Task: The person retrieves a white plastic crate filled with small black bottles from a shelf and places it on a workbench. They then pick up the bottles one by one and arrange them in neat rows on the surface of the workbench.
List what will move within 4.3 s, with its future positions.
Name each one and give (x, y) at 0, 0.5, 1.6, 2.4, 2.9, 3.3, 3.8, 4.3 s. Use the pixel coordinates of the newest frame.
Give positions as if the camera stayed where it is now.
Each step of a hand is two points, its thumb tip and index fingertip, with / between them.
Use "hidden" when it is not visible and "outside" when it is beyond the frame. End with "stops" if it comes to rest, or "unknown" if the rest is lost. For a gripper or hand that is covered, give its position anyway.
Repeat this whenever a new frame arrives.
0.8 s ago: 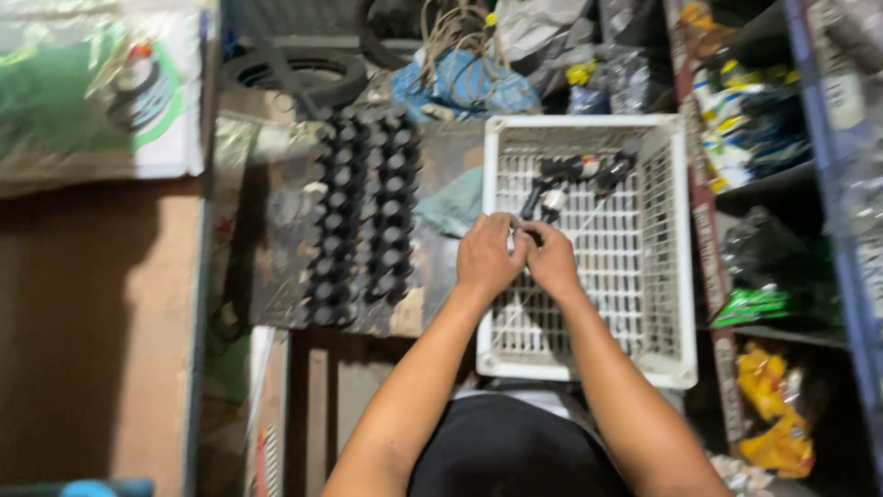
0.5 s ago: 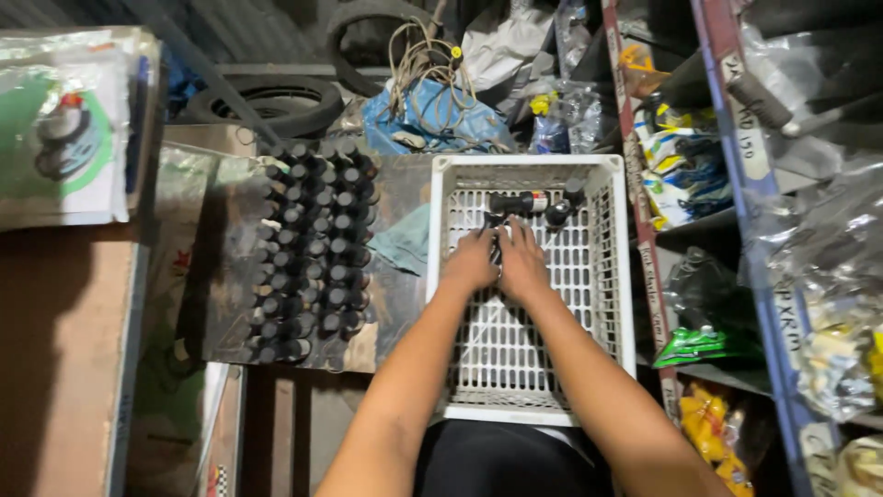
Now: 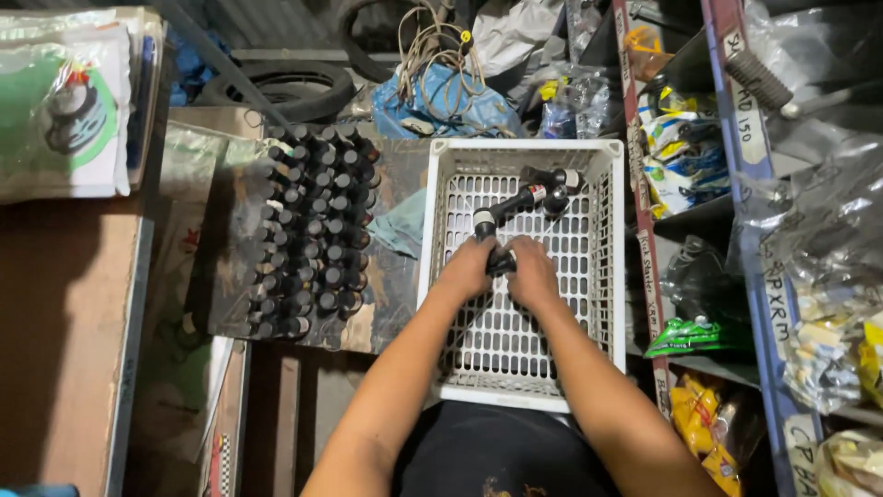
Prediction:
small black bottle: (484, 228) (434, 255) (336, 350) (340, 343) (341, 333) (343, 330) (332, 331) (332, 331)
small black bottle: (504, 260) (499, 243) (370, 345) (365, 337) (366, 336) (365, 334) (356, 328) (356, 328)
left hand: (487, 278)/(493, 243) (462, 257)/(442, 239) (343, 356)/(340, 335) (349, 353)/(339, 327) (348, 345)/(335, 328) (348, 340)/(337, 325) (343, 358)/(337, 347) (372, 360)/(375, 364)
right hand: (512, 276)/(508, 250) (486, 254)/(505, 236) (363, 349)/(384, 338) (370, 345)/(380, 319) (370, 344)/(376, 319) (369, 343)/(372, 320) (363, 360)/(390, 336) (382, 379)/(388, 374)

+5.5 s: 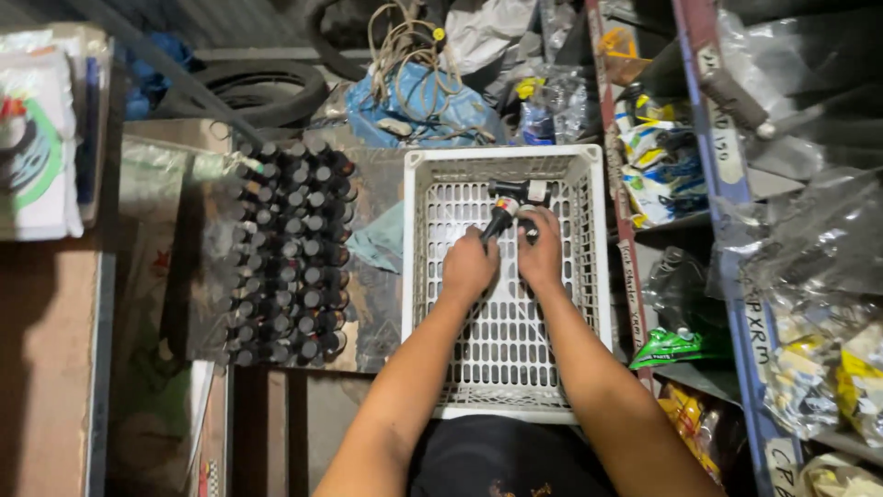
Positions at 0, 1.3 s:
small black bottle: (498, 221) (279, 388)
small black bottle: (530, 224) (321, 384)
left hand: (489, 242)/(479, 243) (294, 397)/(284, 377)
right hand: (518, 229)/(519, 213) (349, 357)/(362, 338)

